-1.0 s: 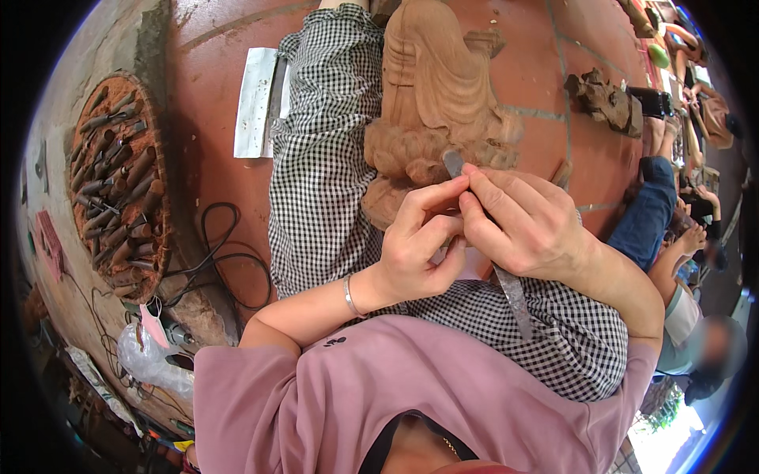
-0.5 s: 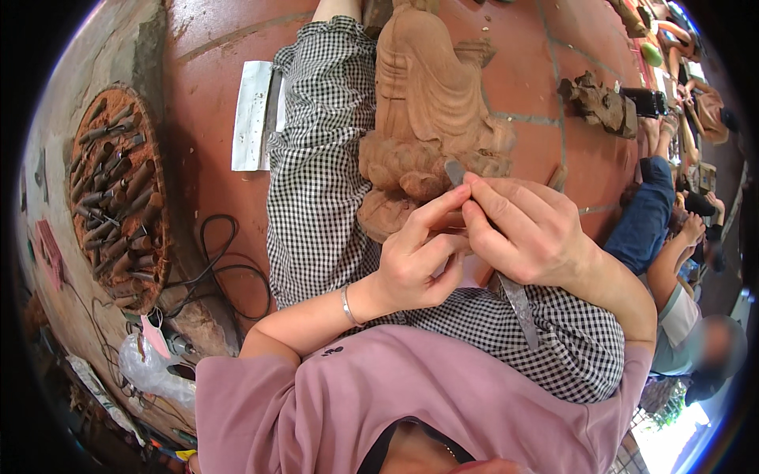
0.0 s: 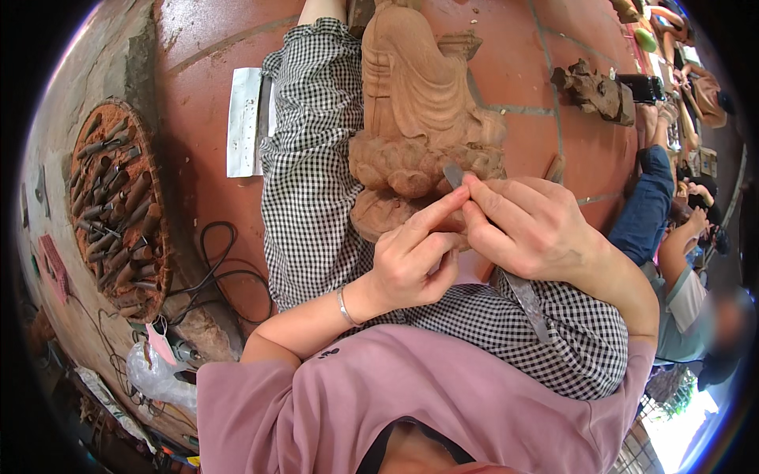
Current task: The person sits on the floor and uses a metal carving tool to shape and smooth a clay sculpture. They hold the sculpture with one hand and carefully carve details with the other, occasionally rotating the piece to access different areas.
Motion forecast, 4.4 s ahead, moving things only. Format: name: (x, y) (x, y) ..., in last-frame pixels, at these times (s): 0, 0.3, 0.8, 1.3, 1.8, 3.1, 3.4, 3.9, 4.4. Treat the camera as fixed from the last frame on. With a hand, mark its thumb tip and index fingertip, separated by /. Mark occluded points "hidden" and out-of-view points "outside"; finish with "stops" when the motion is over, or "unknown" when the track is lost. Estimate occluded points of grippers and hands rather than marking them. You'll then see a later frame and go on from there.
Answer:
flat metal carving tool: (503, 261) (510, 253) (499, 256) (509, 262) (571, 188) (627, 321) (488, 175) (464, 190) (454, 186)
left hand: (447, 243)/(453, 238) (447, 242)/(447, 243) (447, 242)/(448, 241) (446, 243)/(448, 242) (434, 236)/(441, 230) (405, 205)/(417, 205) (411, 201)/(419, 199) (384, 273)/(391, 249) (433, 235)/(443, 128)
right hand: (484, 227)/(483, 211) (485, 223)/(487, 209) (483, 224)/(488, 212) (490, 234)/(494, 221) (536, 175)/(536, 161) (650, 295)/(615, 298) (484, 162)/(486, 151) (452, 170)/(459, 158) (450, 173)/(459, 153)

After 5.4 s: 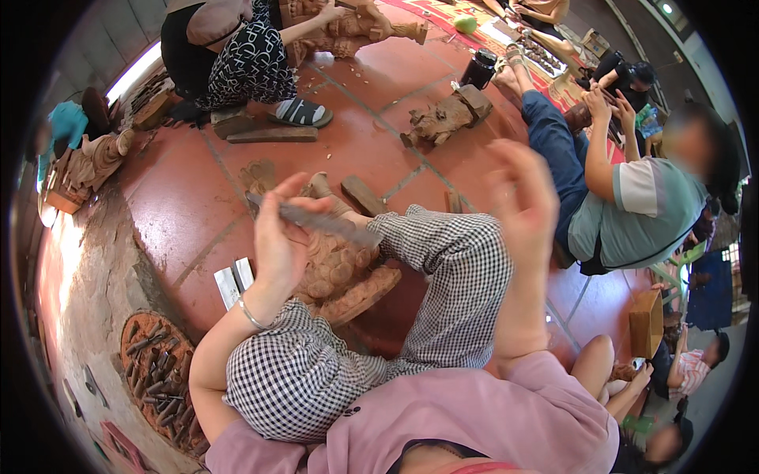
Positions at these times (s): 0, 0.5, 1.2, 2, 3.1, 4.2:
flat metal carving tool: (313, 220) (316, 249) (314, 255) (308, 257) (311, 265) hidden
left hand: (267, 191)/(304, 179) (331, 256)/(324, 226) (326, 274)/(322, 238) (319, 271)/(319, 241) (314, 281)/(324, 248) (310, 308)/(317, 265)
right hand: (477, 181)/(485, 154) (434, 263)/(437, 256) (368, 222)/(356, 224) (415, 225)/(399, 229) (390, 250)/(362, 273) (345, 222)/(326, 243)

